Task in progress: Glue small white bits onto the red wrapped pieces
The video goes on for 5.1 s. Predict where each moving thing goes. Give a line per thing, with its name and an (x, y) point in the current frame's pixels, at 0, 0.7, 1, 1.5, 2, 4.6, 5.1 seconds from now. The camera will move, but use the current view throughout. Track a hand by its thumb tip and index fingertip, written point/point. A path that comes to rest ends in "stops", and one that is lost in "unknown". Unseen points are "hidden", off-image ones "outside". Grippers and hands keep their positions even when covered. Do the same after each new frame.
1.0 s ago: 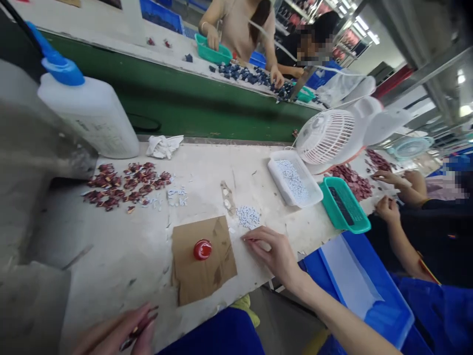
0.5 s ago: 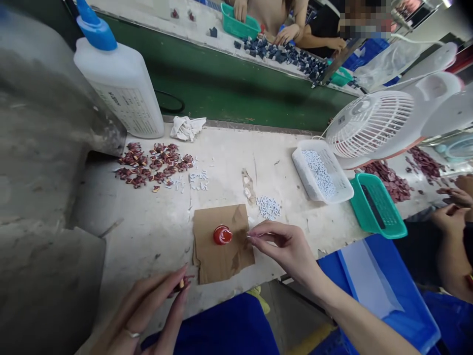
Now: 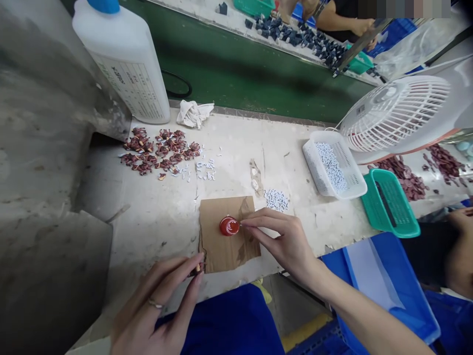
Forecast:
red wrapped piece: (198, 267) (200, 267) (205, 267) (224, 273) (224, 272) (263, 145) (263, 145)
small white bit: (239, 224) (238, 224) (242, 227) (231, 268) (228, 268) hidden hidden
left hand: (197, 278)/(202, 260) (198, 276)/(204, 259) (202, 275)/(208, 261) (214, 284)/(222, 270) (212, 279)/(224, 270) unknown
right hand: (249, 226)/(239, 227) (248, 227)/(238, 228) (250, 229)/(241, 230) (243, 272)/(233, 272) (242, 272)/(224, 273) (271, 218)/(266, 217) (275, 215)/(267, 218)

